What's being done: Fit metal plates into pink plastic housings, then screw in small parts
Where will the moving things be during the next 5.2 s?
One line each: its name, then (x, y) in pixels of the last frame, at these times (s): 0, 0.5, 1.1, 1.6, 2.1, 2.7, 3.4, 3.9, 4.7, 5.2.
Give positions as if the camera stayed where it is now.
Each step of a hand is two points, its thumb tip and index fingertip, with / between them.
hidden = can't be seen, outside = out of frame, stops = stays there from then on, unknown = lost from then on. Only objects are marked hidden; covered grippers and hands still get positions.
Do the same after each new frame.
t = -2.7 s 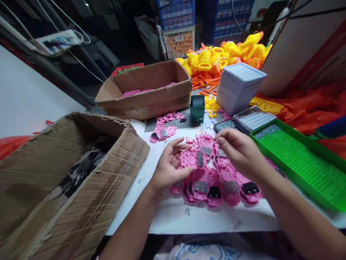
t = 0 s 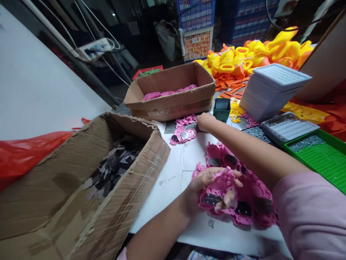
pink plastic housing with gray plate: (217, 191) (212, 187) (229, 193) (237, 196) (229, 195) (224, 196) (196, 165) (201, 161) (198, 181) (198, 181)
small pink plastic clip: hidden (198, 117) (240, 167) (234, 170) (232, 177) (226, 177) hidden hidden hidden hidden
left hand: (213, 175)/(242, 182) (208, 168)/(233, 169) (226, 170)/(235, 171) (234, 177)/(237, 170) (225, 178)/(235, 179) (227, 177)/(227, 179) (200, 153)/(199, 149) (201, 147)/(194, 138) (195, 138)/(189, 126) (190, 143)/(186, 130)
right hand: (195, 127)/(198, 122) (198, 122)/(197, 121) (247, 180)/(243, 177) (246, 179)/(238, 172) (240, 189)/(241, 182) (239, 198)/(238, 184) (253, 179)/(253, 165) (256, 174)/(253, 163) (264, 160)/(257, 160) (247, 121)/(245, 120)

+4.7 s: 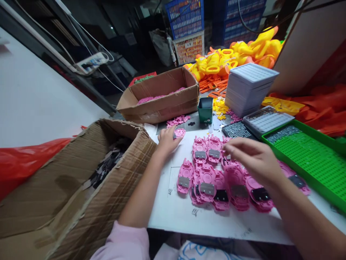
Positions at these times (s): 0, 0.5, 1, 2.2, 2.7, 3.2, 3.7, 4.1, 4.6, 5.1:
pink plastic housing with gray plate: (178, 134) (179, 137) (174, 134) (209, 158) (209, 161) (208, 162) (208, 165) (205, 164) (195, 161) (196, 162)
left hand: (182, 138)/(177, 127) (179, 142)/(175, 131) (177, 140)/(171, 129) (205, 169)/(203, 152) (204, 171)/(206, 156) (208, 174)/(204, 152) (206, 172)/(208, 158) (206, 171)/(203, 156) (201, 179)/(194, 155) (205, 173)/(201, 151)
right hand: (226, 150)/(224, 151) (230, 119)/(229, 118) unknown

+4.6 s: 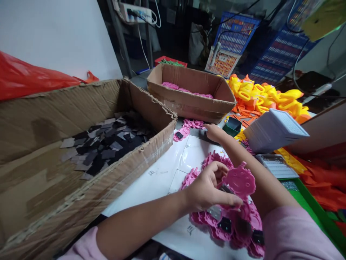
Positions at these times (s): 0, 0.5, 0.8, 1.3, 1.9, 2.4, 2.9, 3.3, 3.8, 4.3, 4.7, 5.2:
pink plastic housing with gray plate: (237, 183) (227, 182) (231, 192) (233, 203) (232, 205) (230, 203) (222, 203) (198, 157) (193, 158) (198, 158) stops
small pink plastic clip: hidden (212, 136) (251, 181) (241, 182) (240, 190) (239, 190) hidden hidden hidden hidden hidden hidden
left hand: (248, 209)/(228, 174) (243, 201)/(231, 171) (245, 207)/(233, 176) (243, 198)/(231, 180) (236, 191)/(233, 195) (244, 196)/(235, 198) (234, 184)/(225, 186) (208, 145)/(202, 146) (200, 148)/(196, 142) (201, 148)/(201, 144) (187, 143)/(190, 136) (185, 143)/(187, 139)
right hand: (202, 131)/(203, 127) (211, 138)/(213, 135) (251, 187)/(257, 179) (246, 191)/(244, 186) (245, 203)/(248, 198) (237, 202)/(241, 199) (255, 214)/(260, 200) (257, 197)/(259, 187) (254, 203)/(252, 200) (267, 187)/(264, 186) (248, 148)/(246, 148) (244, 148)/(244, 148)

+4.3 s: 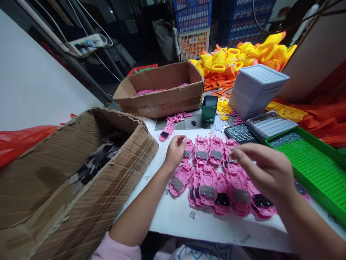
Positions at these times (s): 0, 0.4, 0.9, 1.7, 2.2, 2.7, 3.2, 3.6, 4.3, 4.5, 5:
pink plastic housing with black plate: (167, 133) (169, 128) (171, 133) (183, 133) (215, 165) (216, 167) (218, 169) (217, 169) (217, 166) (217, 169) (193, 170)
left hand: (184, 140)/(184, 136) (174, 140)/(175, 132) (172, 141)/(174, 137) (185, 141)/(179, 133) (212, 173)/(213, 164) (211, 179)/(212, 181) (211, 179)/(213, 181) (212, 181)/(212, 179) (211, 178)/(210, 159) (215, 180)/(211, 156) (198, 175)/(193, 166)
right hand: (235, 153)/(232, 153) (234, 120)/(233, 120) (232, 121)/(233, 121) (228, 122)/(226, 123) (229, 154)/(223, 153) (233, 162)/(229, 163) (233, 160)/(230, 166) (230, 159)/(226, 163) (233, 158)/(235, 168) (231, 161)/(233, 169) (179, 127)/(179, 127)

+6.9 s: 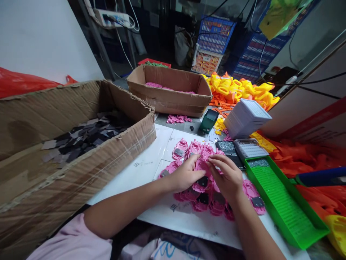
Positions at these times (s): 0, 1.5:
pink plastic housing with black plate: (204, 171) (198, 178)
left hand: (206, 171)/(205, 160) (201, 162)/(200, 168)
right hand: (212, 164)/(207, 162) (222, 173)/(220, 166)

